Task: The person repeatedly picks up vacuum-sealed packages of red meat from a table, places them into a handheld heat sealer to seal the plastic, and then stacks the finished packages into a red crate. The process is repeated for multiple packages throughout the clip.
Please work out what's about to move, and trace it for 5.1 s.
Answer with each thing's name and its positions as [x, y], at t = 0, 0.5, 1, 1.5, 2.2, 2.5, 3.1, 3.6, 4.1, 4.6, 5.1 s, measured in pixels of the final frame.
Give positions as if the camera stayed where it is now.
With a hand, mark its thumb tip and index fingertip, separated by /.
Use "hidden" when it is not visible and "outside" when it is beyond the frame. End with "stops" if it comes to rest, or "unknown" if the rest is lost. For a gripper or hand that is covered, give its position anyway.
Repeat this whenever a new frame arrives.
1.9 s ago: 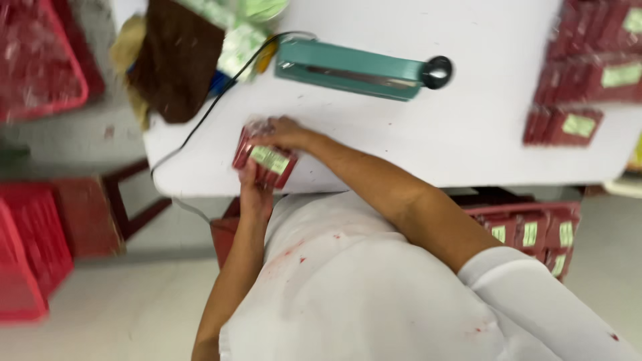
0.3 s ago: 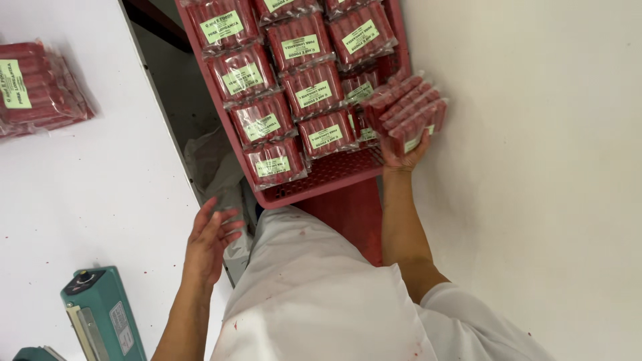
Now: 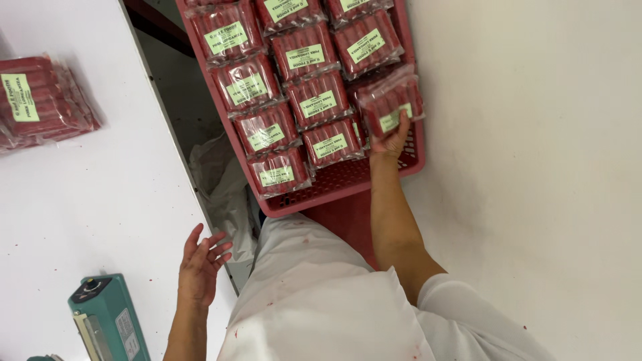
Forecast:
stack of red sausage packs: [391, 104] [378, 90] [376, 89] [376, 89] [376, 89] hidden hidden hidden hidden hidden hidden
teal heat sealer: [108, 323] [108, 323] [108, 323] [108, 323] [108, 323] [108, 323] [108, 323] [108, 323] [108, 323] [120, 333] [118, 335]
labeled red sausage pack: [34, 96] [34, 96] [34, 96] [34, 96] [34, 96] [34, 96] [12, 135] outside outside [148, 346] [112, 360]
left hand: [204, 241]/[203, 225] [210, 242]/[210, 232] [204, 260]/[204, 251] [200, 275]/[200, 268] [218, 353]/[221, 347] [217, 345]/[221, 338] [182, 341]/[181, 332] outside outside [135, 356]/[137, 340] outside/[114, 358]
right hand: [400, 109]/[397, 99] [394, 83]/[383, 89] [418, 91]/[397, 99] [397, 95]/[389, 98] [121, 139]/[105, 114] [24, 85]/outside [5, 152]/outside outside outside outside outside

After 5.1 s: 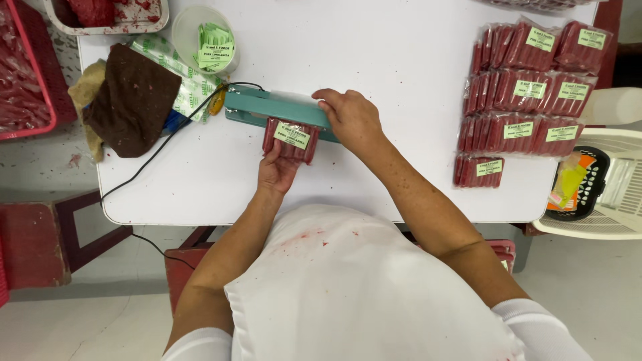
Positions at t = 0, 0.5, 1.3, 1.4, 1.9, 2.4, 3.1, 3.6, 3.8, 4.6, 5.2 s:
labeled red sausage pack: [291, 139] [289, 129] [290, 142] [291, 140] [291, 139] [295, 158] [248, 185] [230, 173] stops
labeled red sausage pack: [483, 171] [483, 171] [483, 171] [483, 171] [483, 171] [483, 171] [483, 171] [486, 174] [485, 184] [325, 194] [309, 181]
left hand: [277, 139]/[285, 133] [275, 132]/[278, 127] [285, 143]/[289, 133] [286, 143]/[288, 134] [286, 143]/[286, 136] [286, 157]/[287, 151] [240, 177]/[237, 169] [221, 182]/[195, 164] [289, 181]/[286, 157] [318, 180]/[340, 159] [307, 174]/[306, 162]
right hand: [322, 105]/[317, 99] [338, 102]/[332, 95] [341, 111]/[329, 103] [342, 110]/[330, 103] [341, 108]/[329, 104] [323, 122]/[319, 103] [375, 198]/[369, 183] [485, 176]/[519, 173] [487, 185]/[496, 188] [330, 184]/[336, 158] [325, 134]/[327, 111]

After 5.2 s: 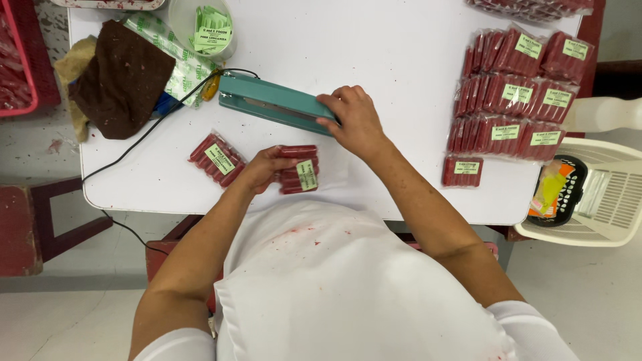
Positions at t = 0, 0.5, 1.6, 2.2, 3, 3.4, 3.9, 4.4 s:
labeled red sausage pack: [299, 169] [283, 130] [282, 130] [281, 133] [229, 188] [212, 157] stops
labeled red sausage pack: [463, 171] [463, 171] [463, 171] [463, 171] [463, 171] [463, 171] [465, 172] [356, 160]
left hand: [298, 162]/[297, 150] [270, 130]/[268, 122] [269, 127]/[271, 119] [271, 132]/[269, 125] [218, 178]/[217, 173] [215, 149]/[204, 144] [246, 164]/[241, 144] [356, 140]/[382, 148]
right hand: [318, 120]/[321, 97] [325, 99]/[322, 90] [335, 103]/[325, 96] [330, 100]/[326, 87] [322, 204]/[314, 189] [445, 180]/[452, 177] [468, 174]/[477, 172] [368, 198]/[379, 172]

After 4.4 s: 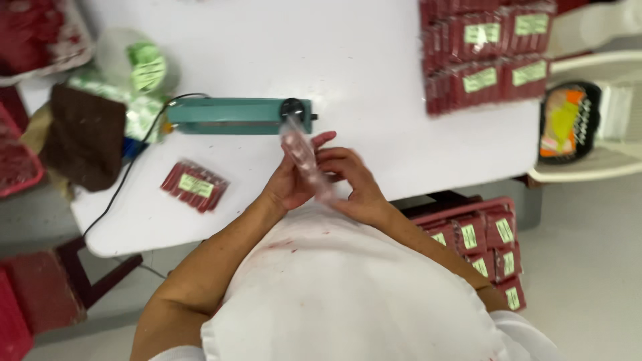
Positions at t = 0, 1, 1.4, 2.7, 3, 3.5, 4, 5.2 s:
teal heat sealer: [241, 115] [227, 118] [237, 118] [240, 117] [242, 115] [232, 118] [244, 117] [244, 117]
labeled red sausage pack: [305, 160] [262, 160] [243, 142] [239, 137] [242, 140] [228, 193] [207, 222] [192, 191]
labeled red sausage pack: [478, 83] [478, 83] [478, 83] [478, 83] [478, 83] [478, 83] [478, 83] [468, 93]
left hand: [297, 141]/[333, 139] [254, 153]/[253, 138] [230, 148]/[232, 139] [225, 142]/[224, 135] [230, 146]/[228, 137] [209, 202]/[210, 179] [185, 218]/[183, 209] [241, 188]/[227, 172]
right hand: [321, 198]/[326, 169] [248, 118]/[234, 96] [266, 104]/[253, 87] [276, 98]/[265, 93] [279, 95]/[265, 86] [248, 131]/[238, 114] [253, 226]/[243, 204] [454, 115]/[492, 57]

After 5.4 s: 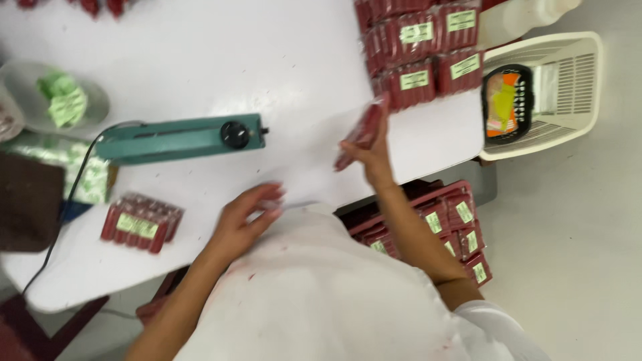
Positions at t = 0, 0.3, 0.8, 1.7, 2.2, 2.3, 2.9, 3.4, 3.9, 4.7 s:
teal heat sealer: [181, 139] [181, 139] [181, 139] [167, 140] [176, 137] [176, 137] [174, 135] [172, 137] [184, 139] [184, 139]
labeled red sausage pack: [363, 133] [257, 186] [193, 225] [187, 166] [190, 166] [190, 166] [193, 165] [187, 166] [149, 229] [126, 223]
left hand: [273, 212]/[269, 180] [278, 211]/[256, 168] [169, 222]/[187, 202] [170, 168]/[178, 156] [180, 164]/[177, 157] [182, 165]/[176, 158] [189, 166]/[182, 157] [186, 167]/[183, 158] [157, 225]/[147, 203] [121, 217]/[93, 228]
right hand: [336, 143]/[389, 100] [264, 195]/[279, 148] [240, 198]/[231, 165] [199, 120]/[185, 113] [218, 112]/[207, 108] [217, 113]/[207, 109] [218, 111]/[207, 110] [224, 116]/[211, 113] [157, 208]/[137, 186] [307, 204]/[300, 185]

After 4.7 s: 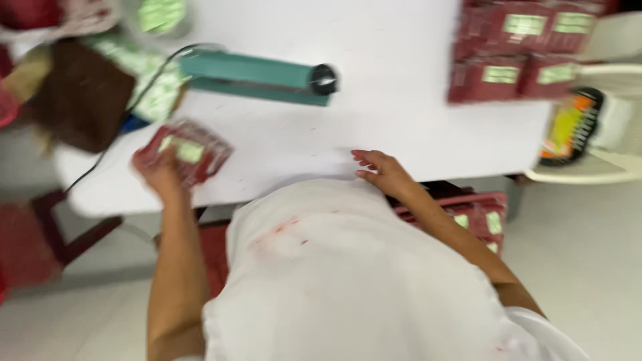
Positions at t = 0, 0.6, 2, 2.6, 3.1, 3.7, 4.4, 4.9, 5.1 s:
teal heat sealer: [257, 77] [257, 77] [257, 77] [257, 77] [236, 74] [243, 79] stops
labeled red sausage pack: [496, 78] [483, 81] [282, 161] [287, 162] [266, 106] [253, 111] stops
left hand: [169, 146]/[141, 151] [143, 173]/[119, 174] [279, 153]/[284, 137] [287, 159]/[287, 141] [256, 105]/[258, 94] [237, 108]/[239, 100] [237, 106]/[237, 101] [238, 107]/[238, 100] [242, 109]/[239, 101]
right hand: [357, 172]/[352, 152] [470, 101]/[483, 52] [332, 137]/[333, 105] [357, 109]/[357, 85] [273, 78]/[263, 60] [300, 61]/[290, 56] stops

